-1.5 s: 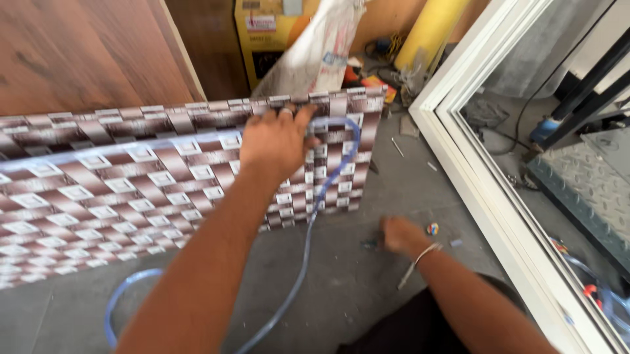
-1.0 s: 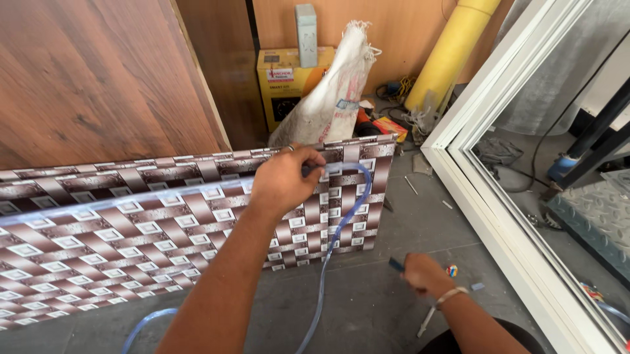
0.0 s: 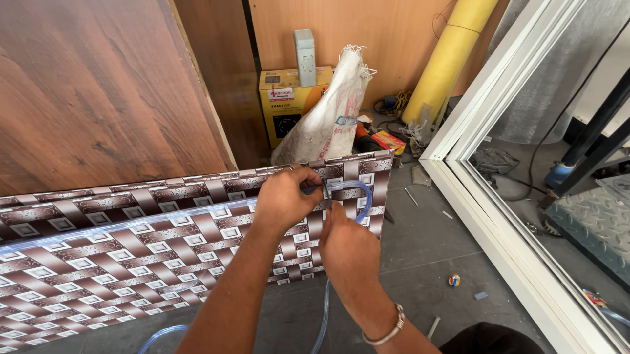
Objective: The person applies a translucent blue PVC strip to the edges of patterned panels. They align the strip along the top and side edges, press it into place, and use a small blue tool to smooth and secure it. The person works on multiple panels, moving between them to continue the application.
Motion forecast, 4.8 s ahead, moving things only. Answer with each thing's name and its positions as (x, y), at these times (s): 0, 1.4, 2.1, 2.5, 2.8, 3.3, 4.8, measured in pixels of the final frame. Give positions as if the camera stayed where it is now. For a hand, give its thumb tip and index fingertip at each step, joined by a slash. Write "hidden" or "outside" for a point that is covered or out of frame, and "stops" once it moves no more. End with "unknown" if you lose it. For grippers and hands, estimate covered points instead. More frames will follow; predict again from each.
small blue blade tool: (329, 195) (331, 219) (347, 163) (326, 191) (320, 186) (324, 189) (316, 181)
brown and white weave-patterned panel: (157, 270) (125, 283) (129, 282) (129, 278) (128, 277) (131, 276) (137, 273)
translucent blue PVC strip: (366, 191) (358, 198) (344, 190) (356, 191) (355, 191) (354, 189) (349, 188)
right hand: (329, 214)/(335, 209) (335, 222)/(343, 227) (353, 177)/(356, 180) (337, 210)/(336, 195) (327, 209)/(327, 189) (328, 206)/(321, 184) (329, 204)/(329, 194)

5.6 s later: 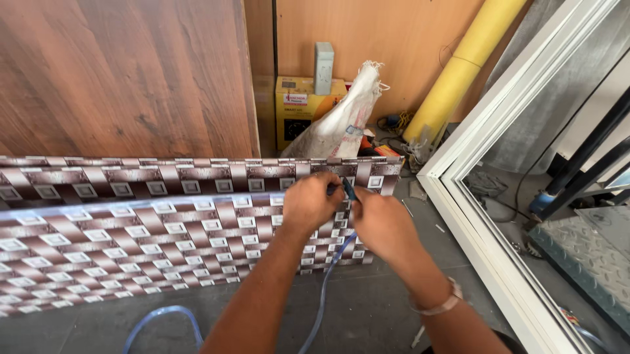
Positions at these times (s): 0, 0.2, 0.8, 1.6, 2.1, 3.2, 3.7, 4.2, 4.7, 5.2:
small blue blade tool: (349, 190) (343, 173) (351, 152) (365, 205) (370, 225) (419, 335) hidden hidden hidden hidden
brown and white weave-patterned panel: (167, 249) (166, 246) (165, 246) (181, 242) (175, 247) (220, 61) (235, 23) outside outside outside
translucent blue PVC strip: (348, 242) (356, 229) (361, 228) (367, 190) (354, 215) (262, 268) outside outside outside outside
left hand: (340, 188)/(337, 180) (340, 185)/(335, 177) (338, 185)/(334, 178) (322, 207)/(334, 171) (322, 209)/(330, 173) outside outside outside outside outside
right hand: (352, 195)/(351, 191) (349, 185)/(345, 186) (361, 173)/(358, 165) (377, 185)/(378, 173) (373, 233)/(375, 223) outside outside outside outside outside

